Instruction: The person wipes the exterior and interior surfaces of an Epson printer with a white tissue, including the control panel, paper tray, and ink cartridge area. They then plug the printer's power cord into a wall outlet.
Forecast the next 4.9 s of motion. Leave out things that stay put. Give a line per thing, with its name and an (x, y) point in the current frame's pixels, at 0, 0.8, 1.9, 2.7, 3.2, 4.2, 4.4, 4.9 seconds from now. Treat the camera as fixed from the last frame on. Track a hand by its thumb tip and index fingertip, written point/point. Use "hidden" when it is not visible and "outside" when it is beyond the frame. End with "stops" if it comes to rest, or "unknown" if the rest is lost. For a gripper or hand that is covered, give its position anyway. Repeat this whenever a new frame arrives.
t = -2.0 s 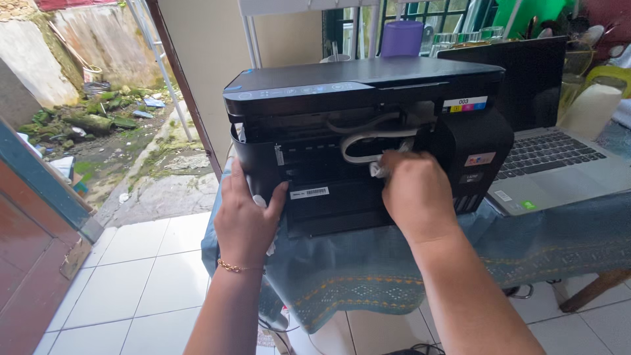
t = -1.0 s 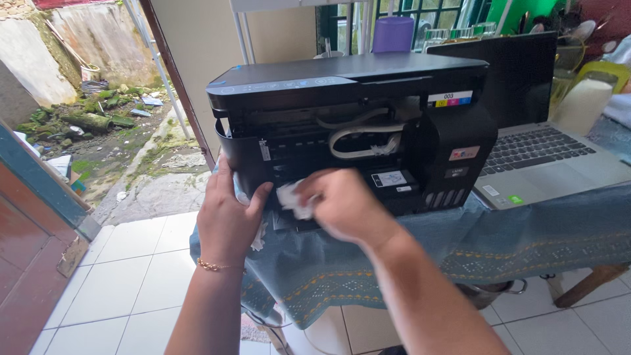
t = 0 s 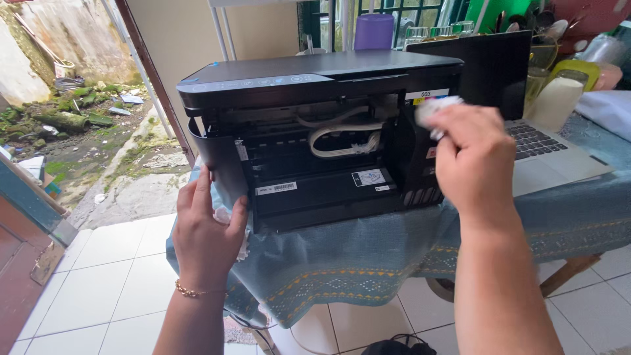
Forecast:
small crumpled white tissue: (436, 112) (441, 175) hidden hidden hidden hidden hidden (469, 95)
black ink tank cover: (422, 146) (422, 146) (452, 133) (454, 134) (460, 165) stops
left hand: (242, 202)/(204, 167) (242, 205)/(204, 168) (239, 193)/(200, 158) (242, 189)/(205, 157) (242, 196)/(203, 165) (243, 192)/(201, 164) (244, 193)/(201, 166) (244, 199)/(203, 169)
right hand: (449, 134)/(439, 124) (475, 174)/(466, 172) (438, 149)/(449, 131) (436, 172)/(464, 108) (454, 188)/(483, 167) (479, 134)/(433, 129) (483, 139)/(440, 139) (473, 104)/(447, 83)

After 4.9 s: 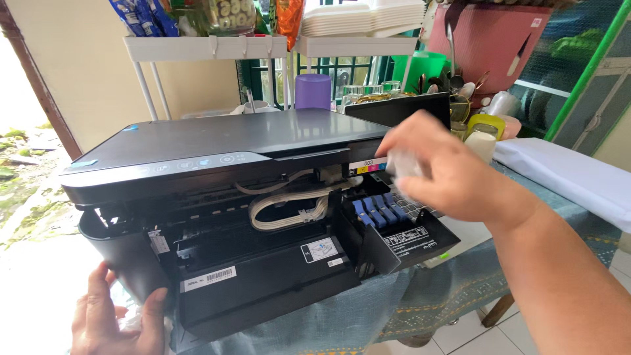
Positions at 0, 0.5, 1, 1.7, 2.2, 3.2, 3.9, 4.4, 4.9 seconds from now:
small crumpled white tissue: (404, 166) (375, 166) (371, 188) (361, 199) (368, 190) (396, 190) (416, 171) (397, 187) (407, 184)
right hand: (409, 175)/(382, 154) (402, 187)/(381, 185) (391, 198)/(377, 195) (379, 201)/(355, 195) (392, 192)/(360, 189) (416, 167)/(401, 168) (429, 165)/(419, 155) (408, 193)/(399, 175) (429, 187)/(422, 176)

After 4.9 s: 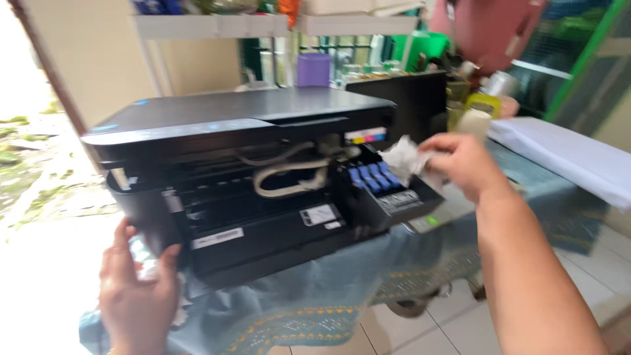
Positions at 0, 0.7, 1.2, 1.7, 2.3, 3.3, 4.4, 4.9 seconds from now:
large wad of white tissue: (151, 272) (143, 311) (270, 218) (276, 198) (264, 236) (302, 264) (250, 264) (265, 260)
left hand: (175, 251)/(123, 222) (100, 295)/(82, 266) (261, 248)/(235, 191) (249, 241)/(245, 200) (250, 249)/(248, 219) (251, 282)/(269, 245) (245, 288)/(243, 252) (229, 288)/(233, 246)

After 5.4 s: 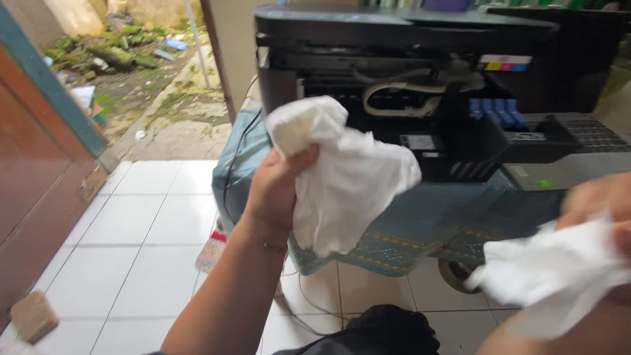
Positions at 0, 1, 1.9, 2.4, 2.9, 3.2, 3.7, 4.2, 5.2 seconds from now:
large wad of white tissue: (340, 177) (609, 113) stops
white tissue sheet: (547, 274) outside (347, 119) (355, 129) (296, 145) (366, 145) (354, 151) (276, 176) (398, 171)
left hand: (319, 153)/(333, 132) (364, 214)/(374, 194) (281, 158)/(279, 135) (289, 183)/(283, 154) (285, 180)/(276, 152) (282, 181)/(277, 153) (282, 174)/(277, 147) (286, 174)/(276, 147) (288, 174)/(278, 149)
right hand: (546, 207)/(571, 159) outside (368, 118)/(357, 111) (365, 127)/(357, 124) (322, 151)/(308, 148) (367, 153)/(363, 148) (349, 149)/(355, 152) (294, 182)/(286, 173) (404, 178)/(396, 166)

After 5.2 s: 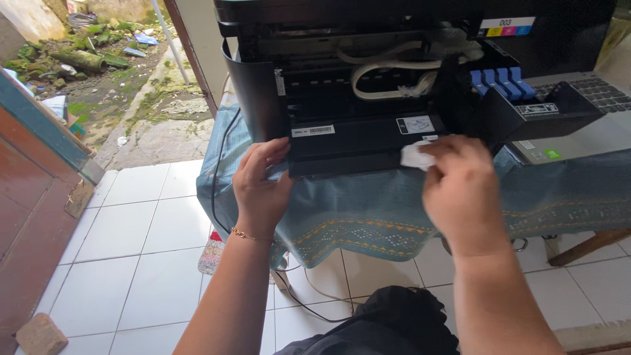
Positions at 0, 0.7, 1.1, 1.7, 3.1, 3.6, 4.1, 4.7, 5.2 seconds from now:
white tissue sheet: (417, 155) (429, 158) (331, 172) (447, 176) (407, 168) (419, 76) (295, 111) outside (347, 19)
black printer paper tray: (367, 141) (367, 141) (371, 141) (372, 110) (380, 128) (349, 141) stops
left hand: (297, 166)/(285, 140) (297, 163)/(287, 140) (296, 163)/(286, 141) (299, 120)/(269, 97) (313, 142)/(314, 124) (289, 131)/(274, 103) (260, 76)/(216, 25) (257, 46)/outside (259, 53)/outside
right hand: (424, 163)/(415, 150) (440, 163)/(427, 149) (355, 175)/(344, 165) (458, 178)/(450, 166) (416, 168)/(405, 160) (418, 74)/(416, 70) (305, 108)/(304, 93) outside (383, 8)/(371, 7)

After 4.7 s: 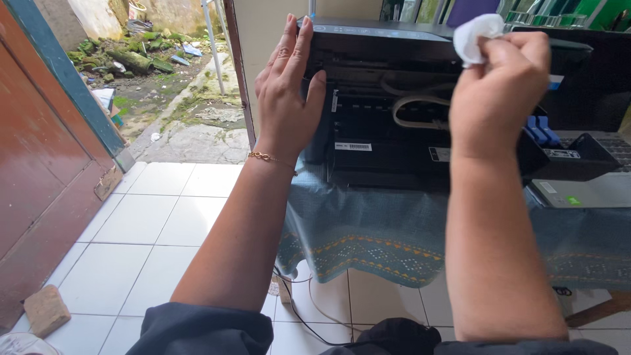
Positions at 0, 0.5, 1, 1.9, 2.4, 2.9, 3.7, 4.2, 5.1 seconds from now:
white tissue sheet: (476, 37) (398, 64) (380, 87) (355, 118) (346, 157) (353, 151) (372, 166) (351, 145) (300, 229)
left hand: (318, 78)/(307, 23) (319, 83)/(310, 29) (317, 84)/(310, 29) (301, 136)/(297, 111) (303, 139)/(299, 114) (302, 141)/(298, 115) (303, 144)/(298, 117) (312, 148)/(294, 118) (261, 139)/(276, 120)
right hand: (467, 55)/(467, 36) (431, 59)/(421, 57) unknown

